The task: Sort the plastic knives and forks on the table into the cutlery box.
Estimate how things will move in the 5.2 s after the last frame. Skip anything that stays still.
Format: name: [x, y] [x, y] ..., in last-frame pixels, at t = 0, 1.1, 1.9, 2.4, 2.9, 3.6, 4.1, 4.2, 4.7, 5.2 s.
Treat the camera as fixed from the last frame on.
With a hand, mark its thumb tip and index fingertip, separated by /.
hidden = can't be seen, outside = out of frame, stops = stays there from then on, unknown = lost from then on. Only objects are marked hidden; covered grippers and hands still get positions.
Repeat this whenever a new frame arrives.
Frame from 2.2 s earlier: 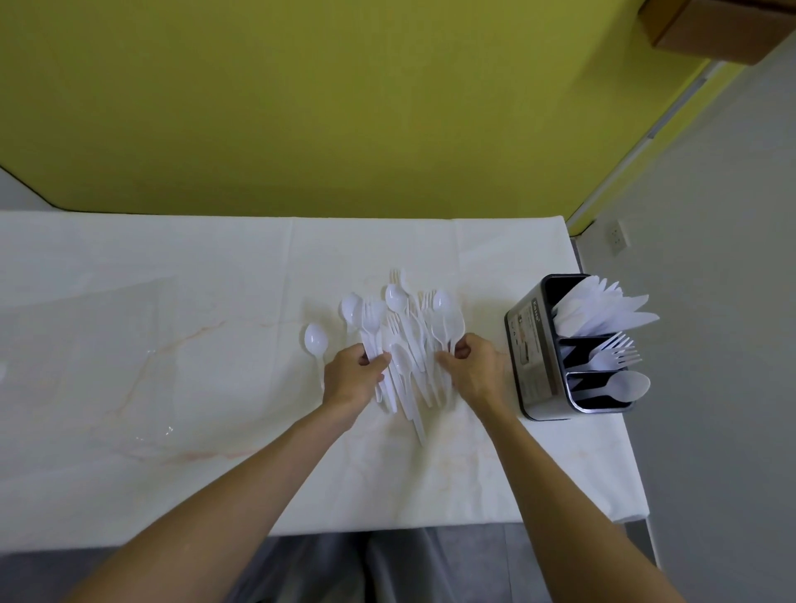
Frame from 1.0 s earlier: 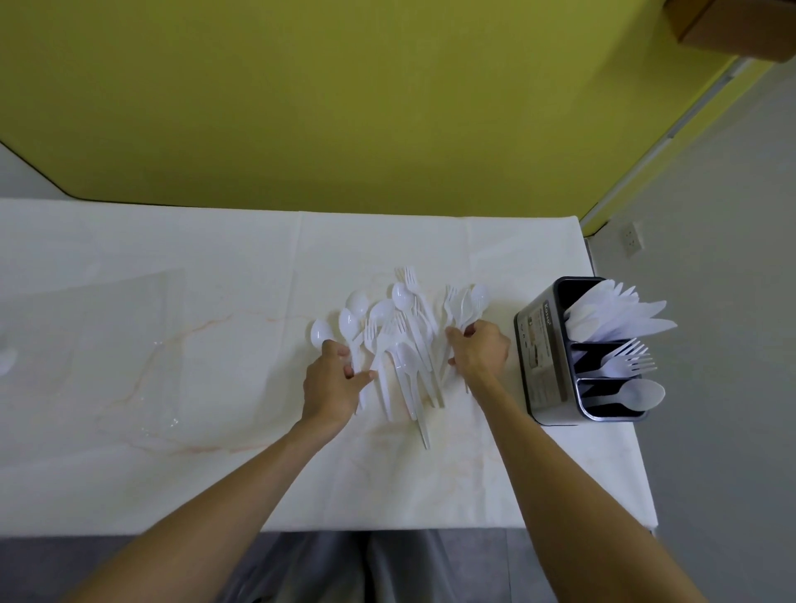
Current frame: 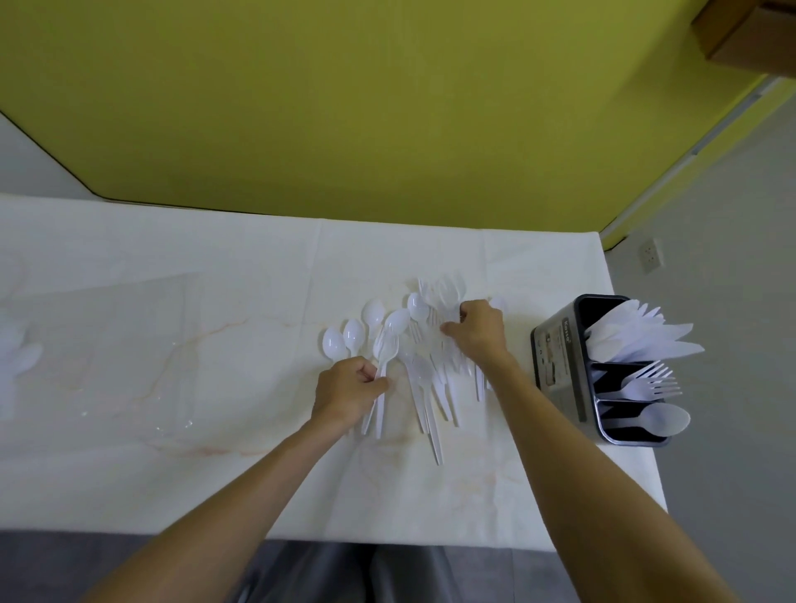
small bunch of white plastic forks: [374, 367] [581, 332] [619, 363] hidden hidden hidden hidden hidden hidden hidden
bunch of white plastic forks: [455, 317] [764, 409] [657, 383] hidden hidden hidden hidden hidden hidden hidden
pair of white plastic forks: hidden hidden hidden hidden [434, 351] [434, 351] [434, 351] [434, 351] [430, 348] [421, 376]
pair of white plastic forks: hidden hidden hidden hidden hidden [463, 357] [467, 359] [467, 358] [480, 343] [486, 356]
white plastic spoon: hidden hidden hidden hidden [410, 364] [402, 360] [388, 362] hidden hidden hidden
white plastic spoon: [428, 405] [428, 405] [428, 405] [428, 405] [428, 405] [428, 405] [421, 393] [403, 391] [389, 378] [389, 378]
left hand: [389, 380]/[377, 387] [601, 346]/[584, 346] [595, 375]/[621, 358] [501, 366]/[514, 355] [428, 399]/[405, 413] [399, 392]/[384, 405] [433, 397]/[410, 401] [413, 390]/[398, 401] [457, 374]/[426, 370] [436, 407]/[418, 405]
right hand: [447, 325]/[461, 330] [700, 390]/[704, 399] [619, 390]/[651, 386] [612, 375]/[625, 361] [453, 383]/[462, 384] [470, 373]/[464, 379] [468, 380]/[469, 370] [467, 373]/[469, 369] [477, 362]/[485, 364] [473, 374]/[479, 379]

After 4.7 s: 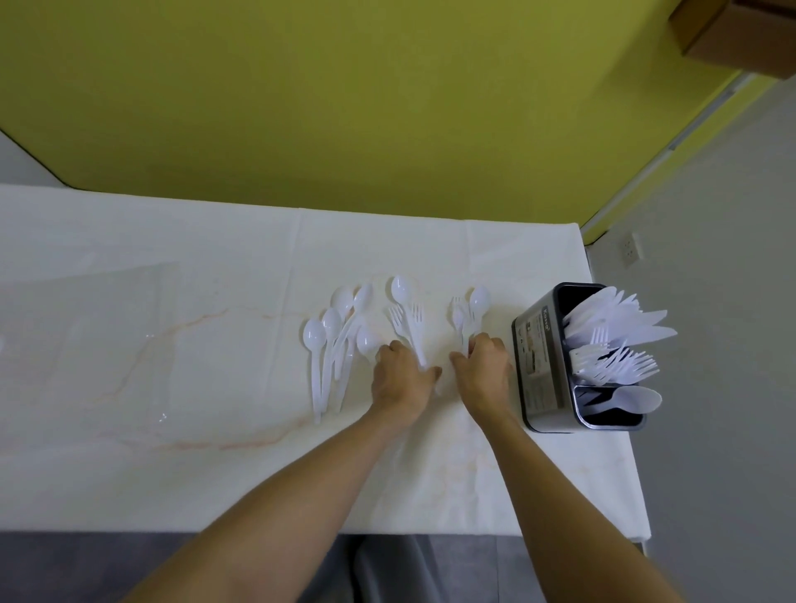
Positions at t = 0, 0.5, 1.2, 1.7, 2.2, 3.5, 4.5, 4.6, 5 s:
pair of white plastic forks: [412, 338] [402, 366] [550, 318] [592, 336] [589, 355] hidden hidden hidden hidden
pair of white plastic forks: [461, 333] [467, 345] [701, 369] [664, 351] [643, 369] hidden hidden hidden hidden
white plastic spoon: [372, 358] [372, 358] [372, 358] [372, 358] [372, 358] [372, 358] [358, 352] [355, 352] hidden
small bunch of white plastic spoons: [328, 348] [328, 348] [328, 348] [328, 348] [328, 348] [333, 352] [309, 343] [311, 342] [326, 318]
bunch of white plastic spoons: hidden hidden hidden hidden hidden [430, 304] [367, 344] [362, 344] [386, 369]
left hand: [438, 364]/[408, 360] [417, 396]/[399, 394] [584, 360]/[555, 356] [592, 361]/[586, 347] [571, 376]/[593, 352] [333, 381]/[318, 381] [310, 366]/[303, 370] [315, 367]/[305, 370] [342, 331]/[318, 333]
right hand: [459, 352]/[467, 354] [454, 363]/[461, 369] [641, 367]/[643, 387] [630, 372]/[640, 380] [669, 370]/[663, 367] [442, 322]/[445, 314] [355, 359]/[367, 363] [347, 357]/[361, 362] [373, 378]/[386, 383]

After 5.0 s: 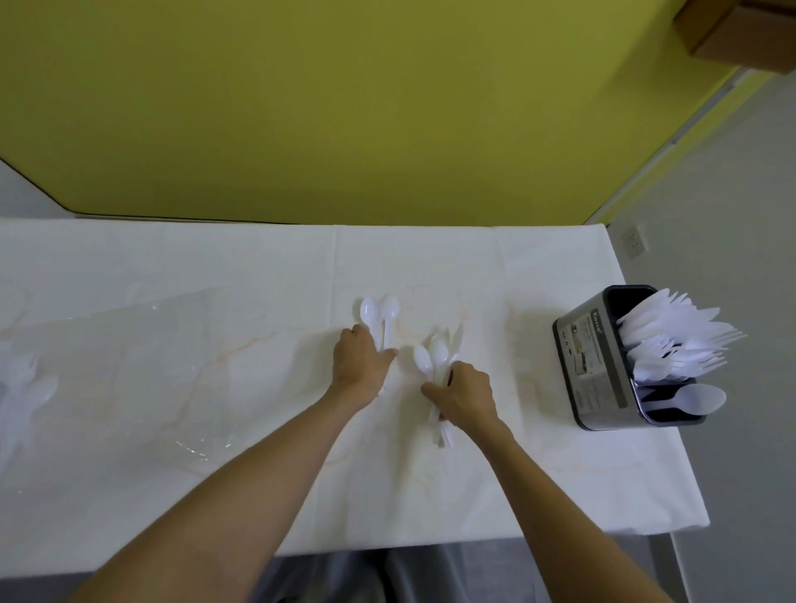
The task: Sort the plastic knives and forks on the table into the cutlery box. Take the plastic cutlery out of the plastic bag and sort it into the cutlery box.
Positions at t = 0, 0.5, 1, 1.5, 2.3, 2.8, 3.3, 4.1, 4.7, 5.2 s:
clear plastic bag: [109, 392] [109, 392] [109, 392] [109, 392] [109, 392] [89, 407] [273, 387] [293, 393] [307, 392] [312, 399]
bundle of mixed white plastic cutlery: [20, 398] [20, 398] [20, 398] [20, 398] [20, 398] [20, 398] [225, 364] [245, 373] [256, 380] [256, 384]
small bunch of white plastic spoons: [376, 333] [407, 356] [663, 370] [663, 398] [668, 406] stops
bunch of white plastic spoons: [440, 379] [564, 352] [786, 407] [705, 394] [704, 404] stops
left hand: [393, 345]/[369, 348] [407, 362]/[400, 370] [679, 383]/[658, 405] [667, 420]/[670, 385] [374, 371]/[365, 338] [249, 416]/[214, 389] [416, 403]/[413, 401] [432, 433]/[427, 417] [435, 430]/[433, 422] [396, 397]/[394, 388]
right hand: [430, 389]/[442, 393] [530, 374]/[530, 373] [714, 393]/[715, 404] [695, 430]/[716, 403] [485, 381]/[472, 336] [394, 398]/[371, 370] [440, 406]/[431, 411] [445, 438]/[434, 436] [458, 424]/[452, 419] [454, 402]/[448, 407]

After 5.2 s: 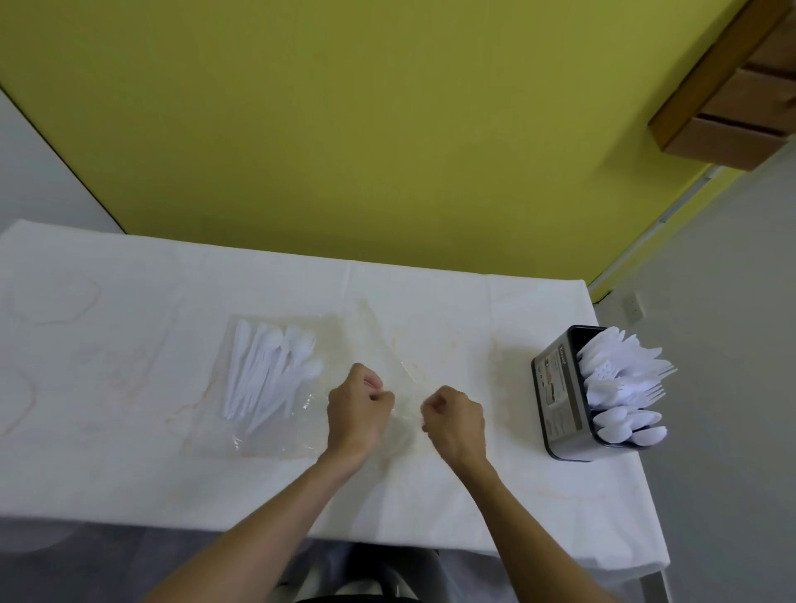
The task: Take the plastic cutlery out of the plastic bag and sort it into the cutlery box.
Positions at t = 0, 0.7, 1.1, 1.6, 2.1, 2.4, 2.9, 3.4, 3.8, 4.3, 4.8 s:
clear plastic bag: [311, 388] [353, 388] [381, 398] [384, 402] [390, 397] [386, 411] [426, 383] [414, 381] [376, 394] [298, 386] [186, 365]
bundle of mixed white plastic cutlery: [267, 373] [288, 368] [296, 370] [300, 382] [316, 380] [323, 388] [407, 380] [408, 392] [407, 401] [450, 411] [408, 379]
left hand: [380, 395]/[379, 387] [385, 358]/[383, 366] [398, 337]/[382, 348] [410, 379]/[397, 377] [273, 387]/[255, 394] [274, 372]/[276, 379] [363, 333]/[353, 341] [333, 314]/[328, 319] [349, 379]/[334, 344] [320, 385]/[280, 360] [322, 374]/[318, 342]
right hand: [430, 409]/[425, 413] [464, 354]/[455, 369] [471, 358]/[478, 342] [455, 423]/[452, 428] [493, 369]/[460, 367] [440, 399]/[418, 419] [416, 388]/[419, 410] [391, 400]/[374, 405] [397, 419]/[397, 420] [452, 436]/[452, 429] [400, 411]/[422, 400]

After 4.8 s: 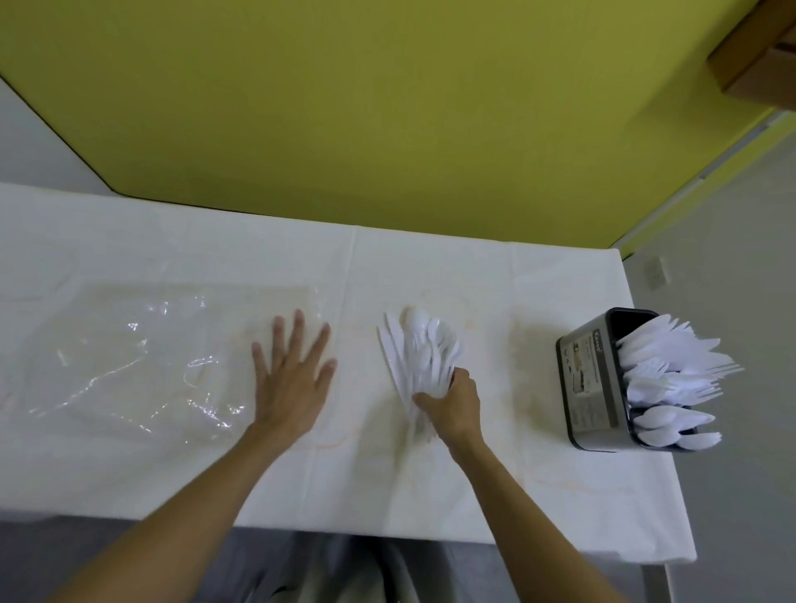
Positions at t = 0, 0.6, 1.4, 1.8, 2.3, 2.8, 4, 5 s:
clear plastic bag: [168, 363] [136, 370] stops
bunch of white plastic knives: hidden hidden [367, 362] [372, 368] [375, 367] [373, 365] [335, 373] [639, 291]
few white plastic knives: hidden hidden hidden hidden hidden [421, 356] [380, 381] [777, 324]
left hand: [326, 359]/[321, 323] [390, 383]/[385, 376] [380, 400]/[366, 398] [387, 409]/[368, 407] [392, 370]/[372, 386] [389, 370]/[364, 375] [334, 402]/[316, 402] [658, 313]/[653, 311]
right hand: [413, 400]/[436, 386] [425, 418]/[427, 381] [428, 400]/[438, 381] [425, 389]/[426, 393] [438, 382]/[446, 385] [427, 374]/[436, 371] [370, 391]/[388, 391] [729, 337]/[732, 334]

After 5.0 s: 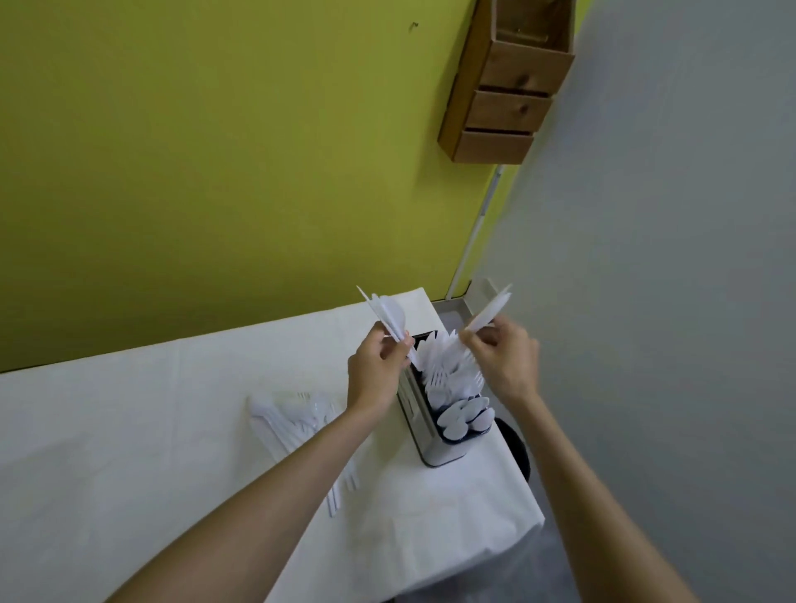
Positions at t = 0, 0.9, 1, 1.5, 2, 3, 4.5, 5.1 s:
bunch of white plastic knives: [392, 323] [424, 349] [429, 353] hidden hidden hidden hidden hidden
few white plastic knives: [485, 316] [452, 342] hidden hidden hidden hidden hidden hidden
white plastic fork: hidden hidden hidden hidden hidden [246, 442] [288, 434] [300, 445]
white plastic knife: hidden hidden hidden hidden hidden hidden [344, 428] [359, 409]
left hand: [409, 335]/[408, 334] [426, 360]/[420, 366] [421, 364]/[420, 364] [320, 413]/[321, 406] [267, 486]/[248, 450] [259, 465]/[250, 468] [293, 467]/[292, 463] [310, 464]/[307, 465]
right hand: [464, 335]/[466, 331] [450, 332]/[444, 324] [456, 321]/[447, 295] [405, 351]/[388, 335] [322, 484]/[320, 453] [327, 464]/[329, 434] [338, 455]/[347, 460] [347, 437]/[351, 438]

